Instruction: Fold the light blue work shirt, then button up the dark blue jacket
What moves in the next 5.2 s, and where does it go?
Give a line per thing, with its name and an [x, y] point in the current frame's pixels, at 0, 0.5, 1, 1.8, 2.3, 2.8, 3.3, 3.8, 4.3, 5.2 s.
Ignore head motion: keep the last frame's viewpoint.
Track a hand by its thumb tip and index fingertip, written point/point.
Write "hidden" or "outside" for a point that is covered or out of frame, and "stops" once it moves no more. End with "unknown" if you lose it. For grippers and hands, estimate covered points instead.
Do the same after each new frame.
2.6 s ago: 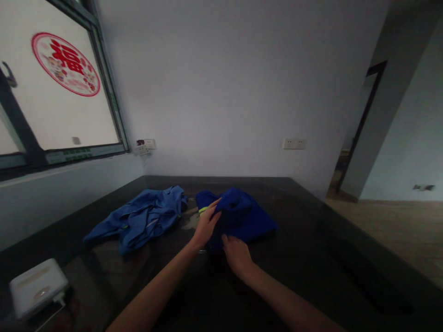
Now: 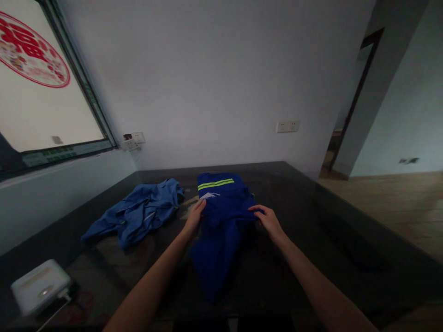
dark blue jacket with reflective stripes: [223, 223] [216, 197] [223, 218] [227, 220] [228, 219] [230, 221] [221, 220] [218, 221] [228, 221] [231, 220]
left hand: [207, 200]/[209, 201] [124, 197]/[130, 198] [144, 188]/[133, 186] [214, 213]/[216, 212] [180, 193]/[180, 194] [224, 214]/[220, 193] [157, 194]/[149, 187] [179, 201]/[175, 188] [217, 226]/[225, 219] [218, 225]/[226, 224]
right hand: [255, 212]/[249, 210] [297, 200]/[294, 196] [313, 197]/[324, 191] [236, 222]/[235, 217] [262, 194]/[264, 197] [242, 202]/[240, 206] [239, 215]/[233, 215] [228, 213]/[224, 207] [263, 194]/[265, 184] [237, 217]/[237, 207]

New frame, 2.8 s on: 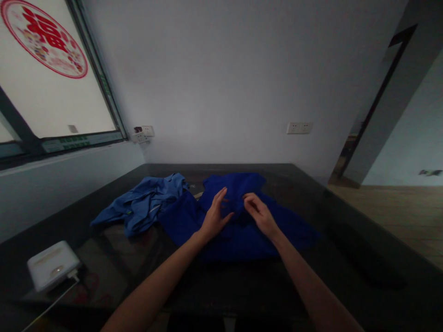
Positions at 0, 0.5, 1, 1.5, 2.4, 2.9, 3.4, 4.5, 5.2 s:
dark blue jacket with reflective stripes: [235, 221] [226, 219] [222, 220] [232, 221] [235, 221] [233, 226] [234, 238] [249, 244] [249, 247]
left hand: [229, 214]/[226, 192] [164, 188]/[157, 181] [184, 197]/[182, 184] [221, 225]/[229, 219] [222, 225]/[230, 223] [212, 218]/[216, 220] [215, 225]/[219, 222] [202, 232]/[217, 230] [182, 230]/[193, 226]
right hand: [249, 204]/[246, 207] [243, 216]/[238, 215] [232, 213]/[228, 207] [270, 196]/[272, 186] [241, 217]/[241, 208] [242, 231]/[248, 218] [242, 228]/[239, 215] [272, 223]/[280, 218] [267, 215]/[266, 208]

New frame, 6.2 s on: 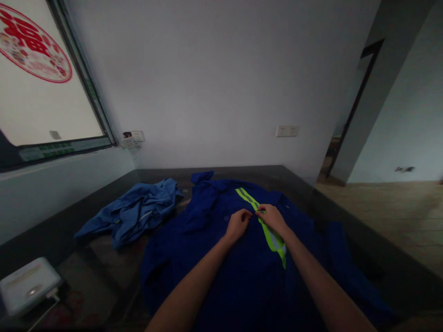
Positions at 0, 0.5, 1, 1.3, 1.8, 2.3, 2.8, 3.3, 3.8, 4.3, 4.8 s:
left hand: [247, 218]/[254, 216] [248, 223]/[254, 220] [247, 217]/[251, 215] [246, 215]/[248, 212] [247, 219]/[247, 215] [246, 220]/[248, 217] [246, 220]/[245, 216] [241, 213]/[241, 208] [228, 220]/[230, 218] [236, 223]/[237, 222] [240, 224]/[242, 224]
right hand: [257, 212]/[257, 211] [254, 215]/[253, 215] [253, 210]/[253, 212] [250, 214]/[250, 217] [249, 215]/[251, 221] [249, 215]/[250, 221] [249, 216]/[248, 218] [255, 209]/[255, 211] [261, 203]/[265, 210] [259, 205]/[256, 203] [242, 217]/[241, 219]

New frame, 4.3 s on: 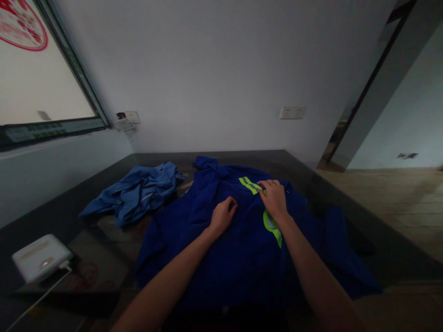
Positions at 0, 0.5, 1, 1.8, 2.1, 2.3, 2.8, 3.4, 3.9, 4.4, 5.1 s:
left hand: [235, 205]/[237, 205] [240, 206]/[241, 206] [231, 203]/[236, 198] [235, 203]/[238, 200] [235, 204]/[237, 200] [235, 205]/[238, 202] [236, 205]/[236, 200] [237, 205]/[235, 201] [216, 190]/[220, 188] [226, 204]/[227, 200] [226, 202]/[227, 202]
right hand: [259, 188]/[256, 187] [242, 199]/[240, 202] [239, 201]/[240, 204] [239, 202]/[239, 207] [239, 200]/[240, 204] [238, 201]/[239, 205] [240, 200]/[239, 200] [236, 204]/[235, 205] [249, 190]/[251, 193] [264, 188]/[265, 190] [230, 199]/[233, 203]

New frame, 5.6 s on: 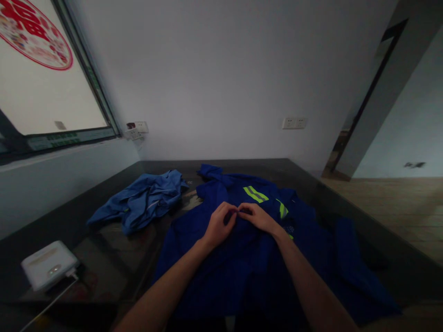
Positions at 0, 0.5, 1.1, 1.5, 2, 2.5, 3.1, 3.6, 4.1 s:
left hand: [233, 213]/[237, 211] [233, 213]/[234, 209] [229, 213]/[233, 208] [232, 212]/[234, 205] [233, 215]/[233, 210] [233, 217]/[231, 215] [231, 213]/[232, 210] [219, 211]/[223, 207] [218, 201]/[216, 201]
right hand: [236, 214]/[236, 215] [236, 212]/[235, 214] [235, 211]/[234, 214] [237, 209]/[235, 209] [237, 212]/[234, 212] [235, 213]/[233, 214] [235, 210]/[235, 210] [247, 198]/[247, 201] [252, 194]/[253, 198]

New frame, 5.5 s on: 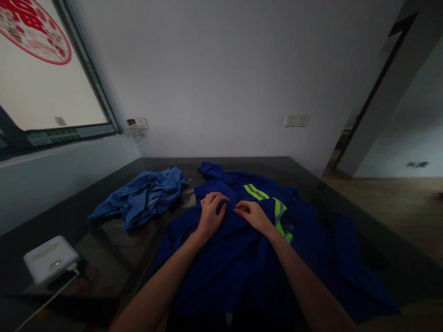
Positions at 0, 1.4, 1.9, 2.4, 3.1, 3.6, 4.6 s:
left hand: [225, 205]/[229, 201] [230, 210]/[233, 204] [231, 208]/[231, 206] [232, 211]/[230, 205] [227, 207]/[227, 207] [212, 198]/[214, 192] [231, 211]/[228, 201]
right hand: [233, 209]/[235, 211] [234, 208]/[233, 210] [234, 206]/[234, 210] [234, 206]/[233, 209] [235, 205]/[233, 210] [238, 201]/[237, 206] [236, 204]/[236, 205]

